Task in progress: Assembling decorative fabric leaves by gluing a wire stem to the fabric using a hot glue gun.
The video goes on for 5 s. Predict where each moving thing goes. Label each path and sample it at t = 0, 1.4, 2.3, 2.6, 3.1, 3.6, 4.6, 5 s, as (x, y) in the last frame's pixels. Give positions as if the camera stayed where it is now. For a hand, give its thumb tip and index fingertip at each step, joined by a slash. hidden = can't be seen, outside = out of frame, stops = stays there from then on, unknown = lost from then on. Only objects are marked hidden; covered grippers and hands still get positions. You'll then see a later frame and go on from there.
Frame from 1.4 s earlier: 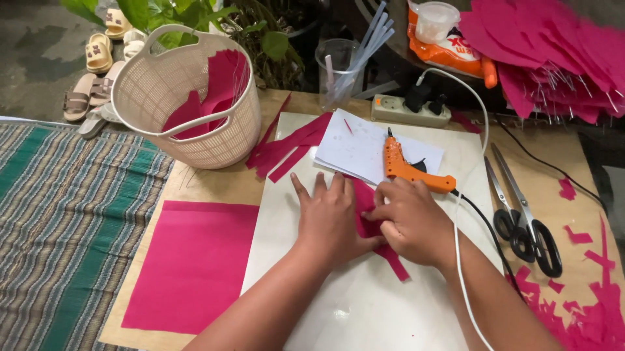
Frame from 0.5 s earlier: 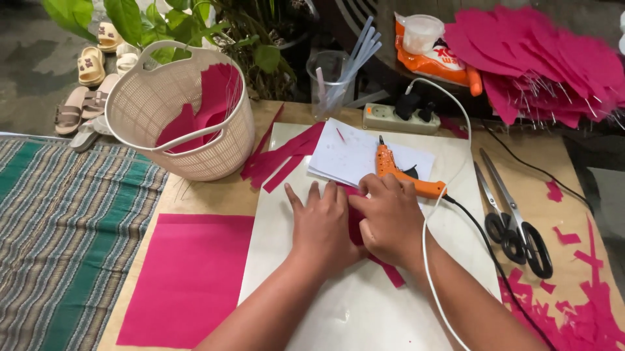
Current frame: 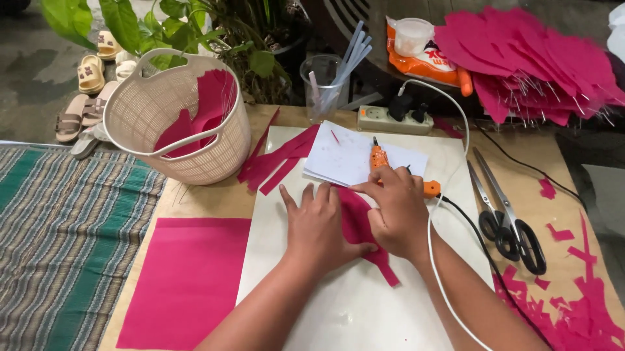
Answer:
orange hot glue gun: (383, 164) (395, 178) (397, 177) (395, 177) (397, 176) (409, 172) (436, 154) (429, 190)
pink fabric leaf with wire stem: (355, 218) (358, 224) (362, 218) (359, 216) (360, 219) (353, 223) (347, 230) (348, 224)
left hand: (368, 247)/(331, 194) (370, 249)/(331, 192) (364, 259)/(370, 248) (365, 256)/(366, 251) (367, 256)/(371, 250) (360, 274)/(369, 264) (344, 212)/(349, 200) (338, 215)/(342, 197)
right hand: (380, 215)/(355, 195) (415, 207)/(399, 180) (411, 199)/(402, 170) (407, 199)/(401, 169) (409, 198)/(402, 169) (408, 194)/(416, 165) (430, 172)/(428, 184) (432, 199)/(441, 232)

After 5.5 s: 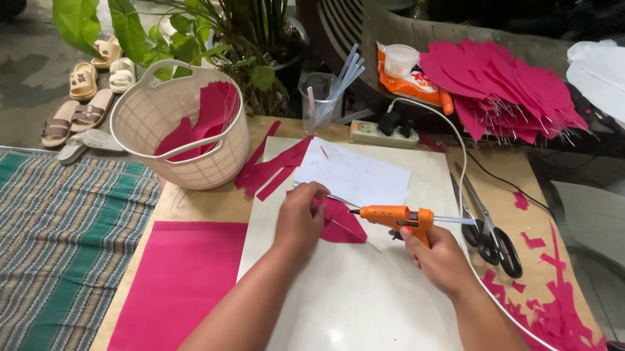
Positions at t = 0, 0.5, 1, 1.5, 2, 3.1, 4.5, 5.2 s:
orange hot glue gun: (400, 218) (396, 221) (382, 222) (378, 223) (376, 225) (381, 228) (390, 231) (394, 227)
left hand: (319, 211)/(326, 195) (311, 204)/(315, 188) stops
right hand: (406, 231)/(398, 237) (399, 235)/(395, 239) (383, 235)/(388, 248) (379, 238)/(388, 250) (379, 238)/(386, 247) (382, 241)/(388, 241) (391, 243)/(395, 244) (396, 239)/(403, 250)

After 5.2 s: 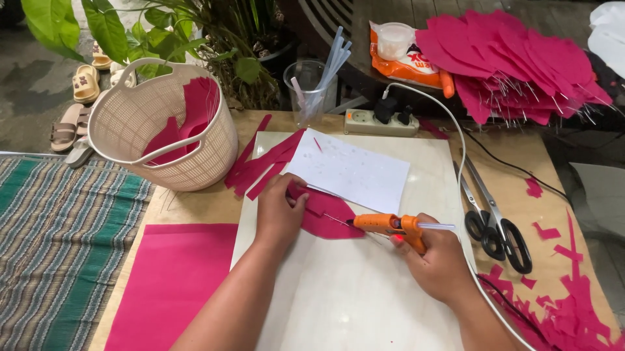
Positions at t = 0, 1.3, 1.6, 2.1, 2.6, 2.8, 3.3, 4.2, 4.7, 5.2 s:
orange hot glue gun: (393, 225) (399, 229) (401, 230) (402, 234) (405, 230) (404, 231) (405, 234) (405, 231) (407, 233) (433, 189)
right hand: (394, 238)/(403, 250) (403, 243)/(409, 250) (405, 245)/(407, 246) (405, 249)/(407, 247) (410, 246)/(413, 247) (410, 245)/(413, 248) (412, 249)/(411, 248) (412, 249)/(415, 250) (416, 249)/(423, 245) (437, 220)/(435, 225)

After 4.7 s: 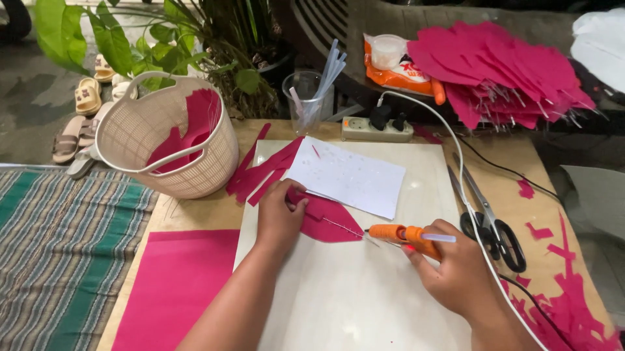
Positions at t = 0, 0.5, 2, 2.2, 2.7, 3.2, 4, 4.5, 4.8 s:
orange hot glue gun: (404, 235) (428, 191) (385, 193) stops
pink fabric leaf with wire stem: (327, 218) (329, 222) (345, 232) (345, 235) (344, 234) (341, 233) stops
left hand: (303, 206)/(304, 194) (308, 206)/(303, 189) (355, 245)/(358, 202) (356, 255)/(358, 205) (335, 233)/(330, 222) (331, 237)/(325, 222) (332, 235)/(324, 220) (337, 244)/(326, 223) (338, 244)/(327, 223)
right hand: (413, 250)/(420, 246) (432, 222)/(431, 227) (370, 252)/(366, 219) (368, 256)/(367, 248) (370, 261)/(377, 261) (377, 263)/(378, 269) (376, 266)/(370, 268) (369, 278)/(367, 268) (370, 272)/(361, 261)

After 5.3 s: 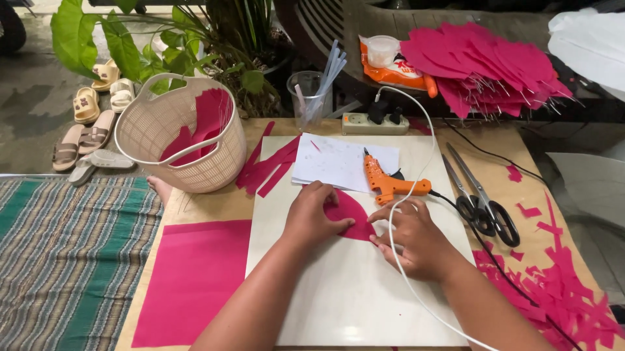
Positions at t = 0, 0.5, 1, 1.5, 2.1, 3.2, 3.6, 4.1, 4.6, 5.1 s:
orange hot glue gun: (385, 182) (385, 182) (385, 182) (385, 182) (385, 182) (385, 182) (385, 182) (385, 182) (399, 190) (399, 191)
pink fabric leaf with wire stem: (348, 214) (348, 213) (351, 213) (353, 215) (358, 216) (353, 206) (355, 208) (341, 202) (323, 197) (312, 196)
left hand: (347, 226)/(335, 208) (349, 225)/(337, 207) (351, 225)/(338, 208) (352, 224)/(339, 210) (355, 226)/(344, 210) (376, 240)/(379, 233) (380, 245)/(388, 234) (365, 223)/(371, 222) (353, 215)/(357, 209) (341, 219)/(347, 210)
right hand: (380, 248)/(376, 248) (380, 242)/(374, 240) (384, 247)/(385, 251) (385, 248)/(380, 249) (388, 251)/(387, 243) (394, 235)/(394, 233) (388, 231)/(390, 226) (427, 207)/(421, 165) (419, 208)/(418, 180) (411, 203)/(411, 185)

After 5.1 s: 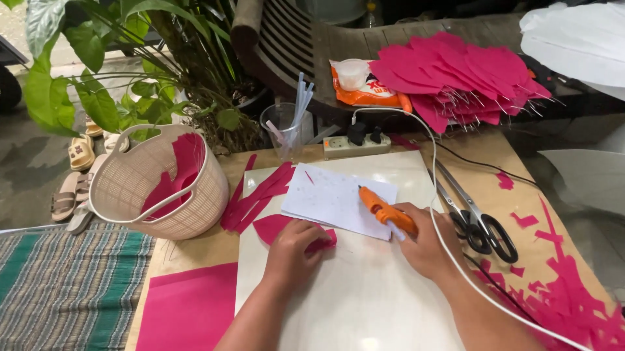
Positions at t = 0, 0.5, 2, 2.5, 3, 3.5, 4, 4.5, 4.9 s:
orange hot glue gun: (386, 212) (387, 242) (373, 239) (374, 241) (374, 248) (363, 206) (338, 200) (334, 198) (344, 204)
pink fabric leaf with wire stem: (290, 230) (287, 227) (286, 227) (286, 227) (284, 227) (283, 229) (279, 228) (277, 230) (304, 247)
left hand: (323, 252)/(327, 242) (323, 252)/(324, 241) (320, 252)/(322, 241) (322, 251)/(322, 241) (321, 251)/(322, 240) (317, 252)/(314, 245) (315, 254)/(313, 248) (318, 249)/(319, 243) (321, 251)/(326, 235)
right hand: (395, 228)/(394, 207) (398, 253)/(395, 247) (378, 252)/(389, 257) (375, 256)/(382, 254) (381, 263)/(382, 242) (381, 222)/(377, 195) (364, 211)/(353, 188) (378, 211)/(346, 178) (380, 277)/(368, 239)

